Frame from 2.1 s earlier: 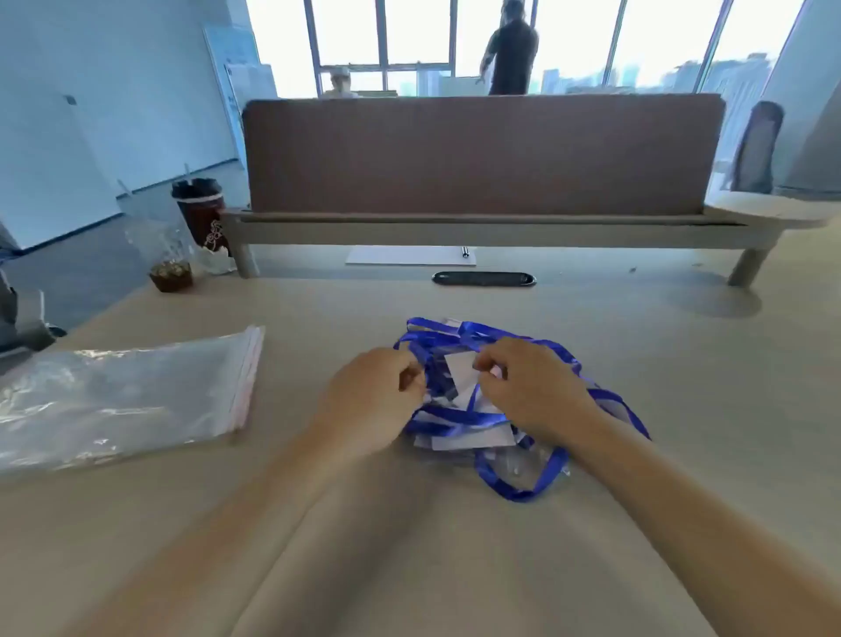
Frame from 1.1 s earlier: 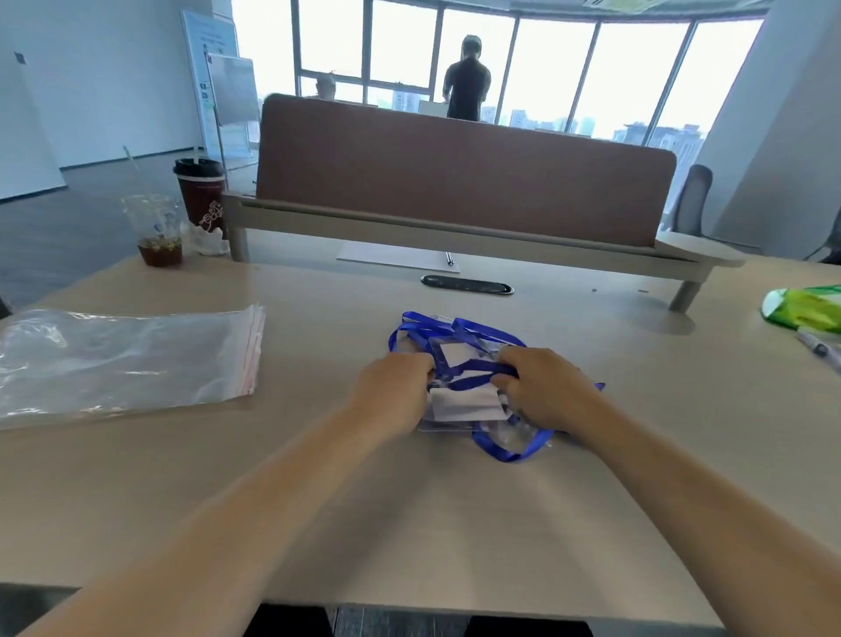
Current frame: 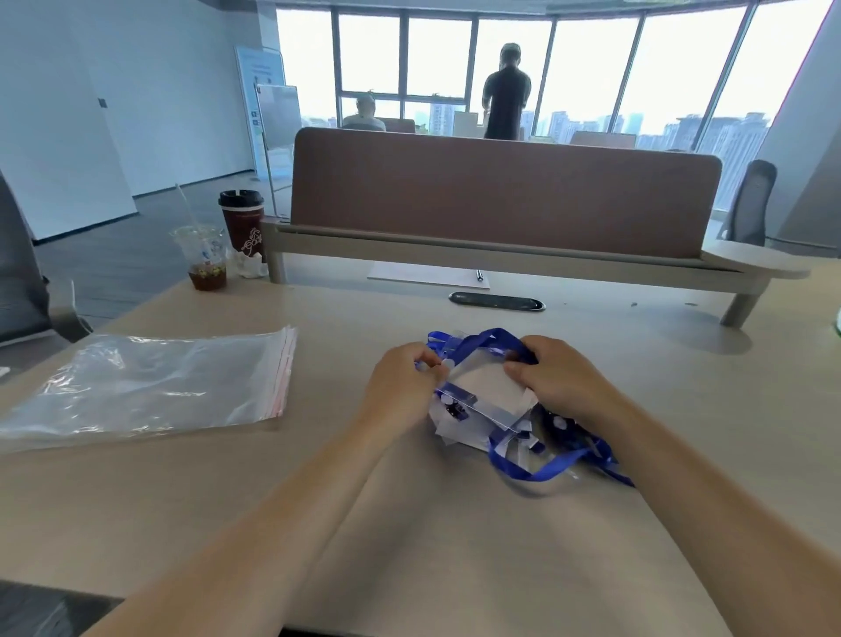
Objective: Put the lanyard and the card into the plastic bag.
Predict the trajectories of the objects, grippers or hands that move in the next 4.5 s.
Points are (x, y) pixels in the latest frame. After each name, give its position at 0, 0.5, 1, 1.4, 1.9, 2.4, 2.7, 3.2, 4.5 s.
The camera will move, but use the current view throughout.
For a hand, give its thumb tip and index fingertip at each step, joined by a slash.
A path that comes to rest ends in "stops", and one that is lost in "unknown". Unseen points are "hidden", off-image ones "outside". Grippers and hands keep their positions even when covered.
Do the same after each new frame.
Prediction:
card holder with blue lanyard: (484, 380) (481, 377) (473, 356) (424, 349) (463, 379) (446, 342) (440, 338) (437, 332) (345, 342)
left hand: (446, 362)/(445, 371) (443, 375)/(443, 379) (431, 350)/(432, 360) (398, 316)/(387, 333) (431, 357)/(421, 365) (411, 326)/(406, 345) (401, 319)/(405, 350) (405, 329)/(407, 338) (285, 368)/(261, 371)
right hand: (506, 357)/(510, 367) (498, 349)/(497, 357) (512, 356)/(504, 368) (440, 415)/(430, 418) (478, 340)/(472, 350) (470, 375)/(453, 376) (460, 363)/(450, 357) (424, 353)/(423, 349) (334, 359)/(347, 349)

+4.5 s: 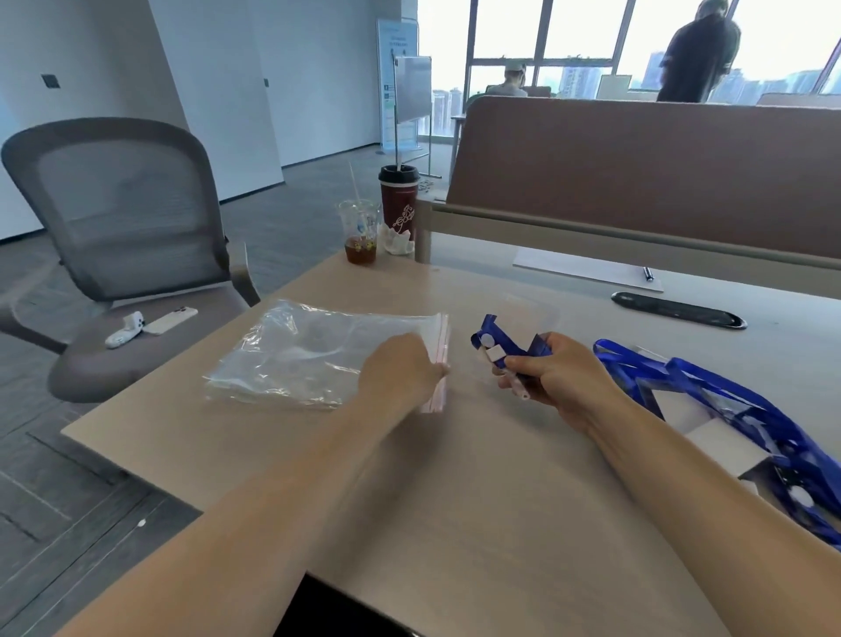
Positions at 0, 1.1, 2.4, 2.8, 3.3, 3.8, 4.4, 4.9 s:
card holder with blue lanyard: (513, 341) (513, 339) (667, 457) (663, 447) (643, 438) (638, 432) (632, 428) (623, 419)
clear zip plastic bag: (331, 355) (331, 352) (523, 405) (527, 413) (519, 427) (528, 439) (519, 424) (518, 432)
left hand: (446, 360)/(420, 358) (408, 344)/(412, 332) (576, 419)/(582, 436) (573, 434)/(585, 454) (602, 437)/(611, 452) (609, 428)/(618, 439) (592, 425)/(604, 438) (584, 408)/(595, 419)
right hand: (504, 361)/(514, 350) (503, 359)/(518, 342) (678, 471)/(666, 471) (679, 460)/(667, 455) (648, 452)/(643, 451) (647, 426)/(638, 429) (645, 436)/(635, 444) (661, 425)/(632, 429)

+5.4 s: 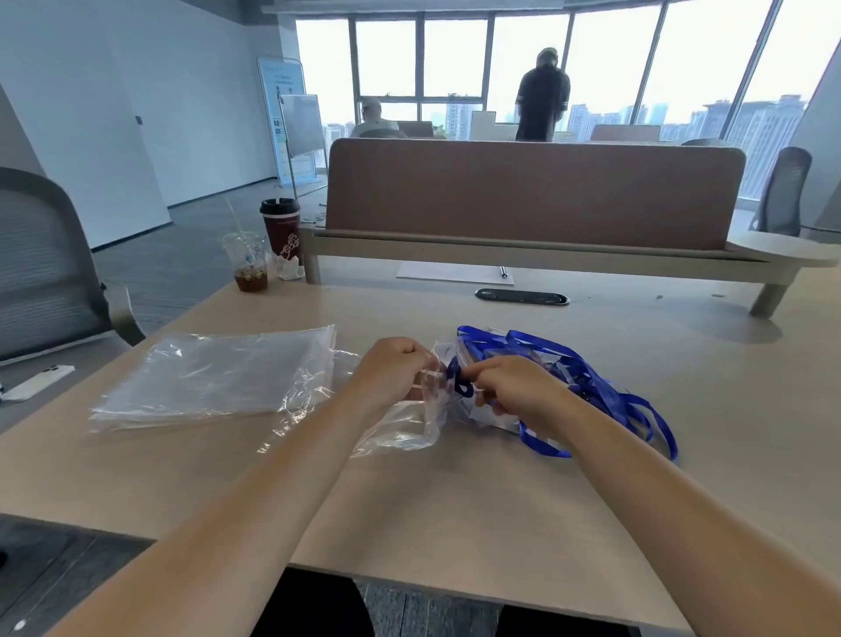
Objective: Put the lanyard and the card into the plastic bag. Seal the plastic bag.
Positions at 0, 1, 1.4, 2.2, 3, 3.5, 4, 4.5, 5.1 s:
card holder with blue lanyard: (453, 377) (448, 364) (438, 374) (425, 380) (423, 374) (444, 404) (431, 404) (408, 406) (411, 417)
clear zip plastic bag: (374, 405) (407, 371) (409, 367) (426, 358) (437, 289) (451, 320) (447, 324) (430, 325) (424, 336)
left hand: (428, 363)/(436, 370) (416, 320)/(428, 329) (411, 334)/(422, 331) (380, 334)/(376, 338) (348, 175)/(361, 184) (380, 208)/(376, 211) (382, 214)/(395, 224) (385, 211)/(398, 215) (418, 216)/(421, 217)
right hand: (486, 384)/(454, 378) (496, 328)/(487, 323) (480, 333)/(475, 334) (500, 298)/(496, 299) (529, 188)/(529, 194) (537, 206)/(531, 207) (518, 227)/(518, 232) (504, 234)/(513, 240) (425, 223)/(424, 231)

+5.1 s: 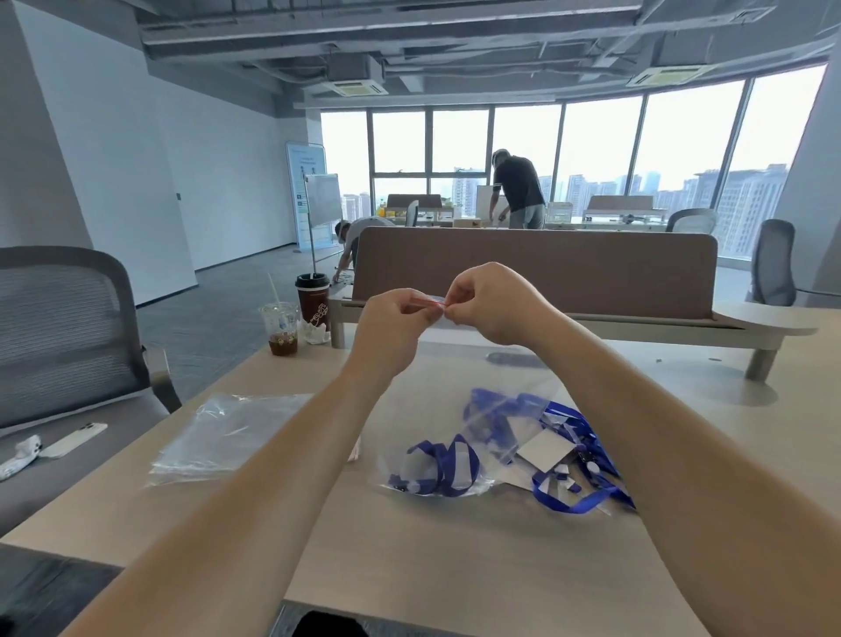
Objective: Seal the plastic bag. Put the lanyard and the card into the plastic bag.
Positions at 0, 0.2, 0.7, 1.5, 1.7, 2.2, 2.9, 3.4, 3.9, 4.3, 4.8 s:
card holder with blue lanyard: (439, 469) (438, 463) (467, 452) (779, 572) outside outside (819, 517) stops
clear zip plastic bag: (449, 401) (448, 397) (487, 379) (775, 455) outside (836, 504) (769, 504) (774, 479) stops
left hand: (442, 304)/(444, 305) (434, 298)/(436, 302) (437, 277)/(447, 281) (708, 307)/(724, 321) (775, 327)/(795, 343) (746, 360)/(748, 370) (714, 412)/(685, 384) (667, 397)/(659, 396) (517, 424)/(524, 439) (527, 438)/(524, 442) (555, 463)/(538, 435)
right hand: (447, 308)/(446, 315) (442, 302)/(446, 311) (525, 290)/(533, 302) outside outside outside (790, 422)/(798, 414) (710, 407)/(704, 402) (577, 431)/(567, 434) (575, 428)/(573, 429) (573, 437)/(583, 425)

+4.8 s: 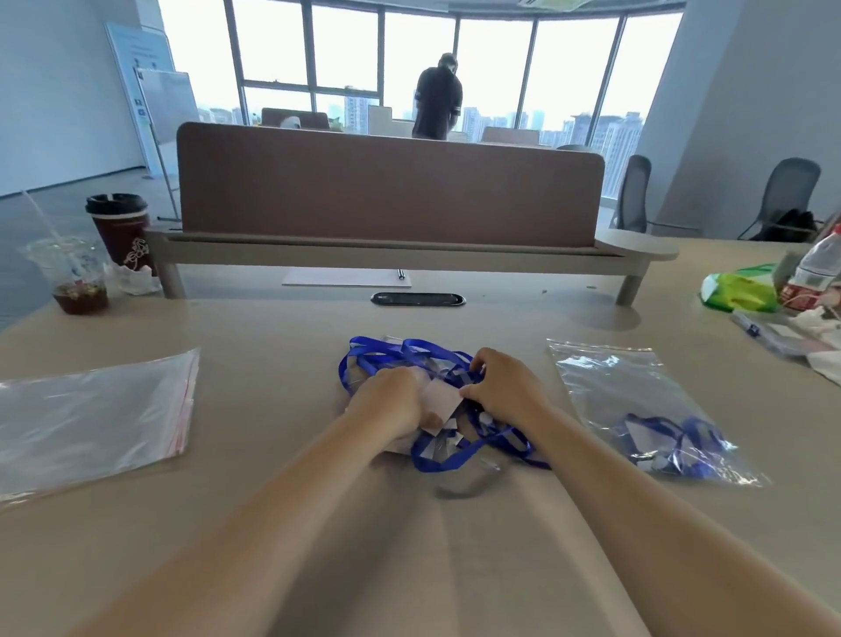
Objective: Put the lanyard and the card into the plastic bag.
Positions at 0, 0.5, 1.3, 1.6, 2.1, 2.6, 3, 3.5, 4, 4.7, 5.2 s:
card holder with blue lanyard: (439, 402) (428, 383) (409, 355) (409, 349) (409, 356) (406, 363) (417, 377) (426, 387) (415, 375) (383, 380) (365, 419)
left hand: (442, 421)/(425, 389) (418, 379)/(406, 383) (386, 352)/(388, 355) (383, 350)/(388, 352) (380, 353)/(390, 351) (383, 363)/(390, 362) (390, 368)/(383, 369) (403, 376)/(406, 374) (388, 365)/(388, 359) (345, 367)/(339, 382) (327, 408)/(332, 421)
right hand: (462, 386)/(473, 371) (486, 359)/(488, 367) (494, 313)/(492, 314) (478, 331)/(477, 331) (476, 370)/(470, 366) (462, 408)/(474, 408) (471, 366)/(473, 368) (459, 346)/(452, 354) (468, 351)/(470, 347) (445, 419)/(444, 417) (417, 468)/(413, 457)

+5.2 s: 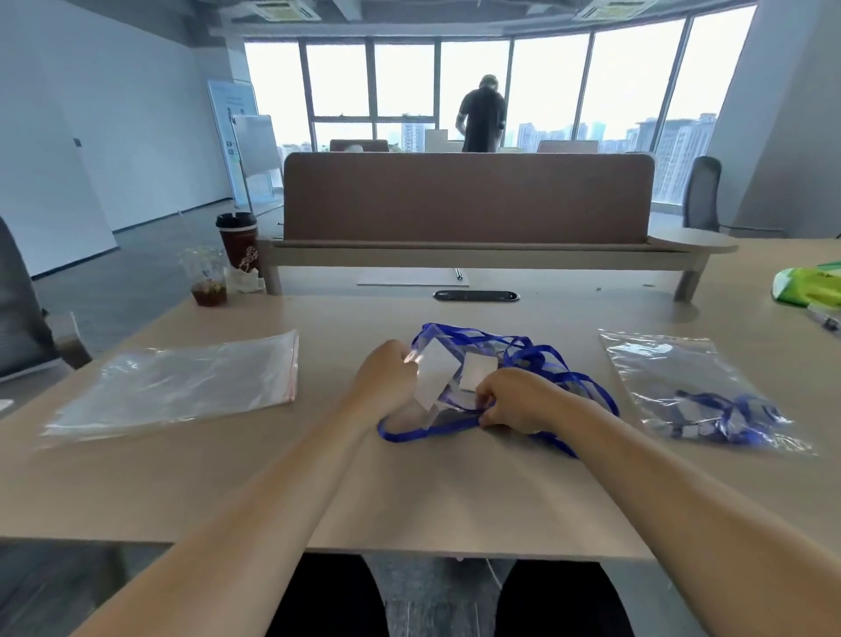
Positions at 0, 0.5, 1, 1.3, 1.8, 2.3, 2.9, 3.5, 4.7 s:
card holder with blue lanyard: (434, 377) (452, 379) (457, 387) (456, 389) (455, 376) (422, 361) (345, 384) (298, 391) (341, 380)
left hand: (404, 362)/(408, 373) (441, 350)/(457, 355) (463, 359)/(460, 368) (458, 361)/(455, 367) (423, 308)/(420, 323) (392, 317)/(383, 322) (344, 357)/(344, 351) (297, 358)/(277, 344) (282, 366)/(269, 358)
right hand: (477, 418)/(473, 411) (468, 351)/(471, 354) (461, 344)/(462, 347) (464, 343)/(466, 336) (466, 369)/(453, 379) (451, 366)/(439, 361) (346, 336)/(345, 333) (290, 357)/(286, 347) (340, 359)/(338, 356)

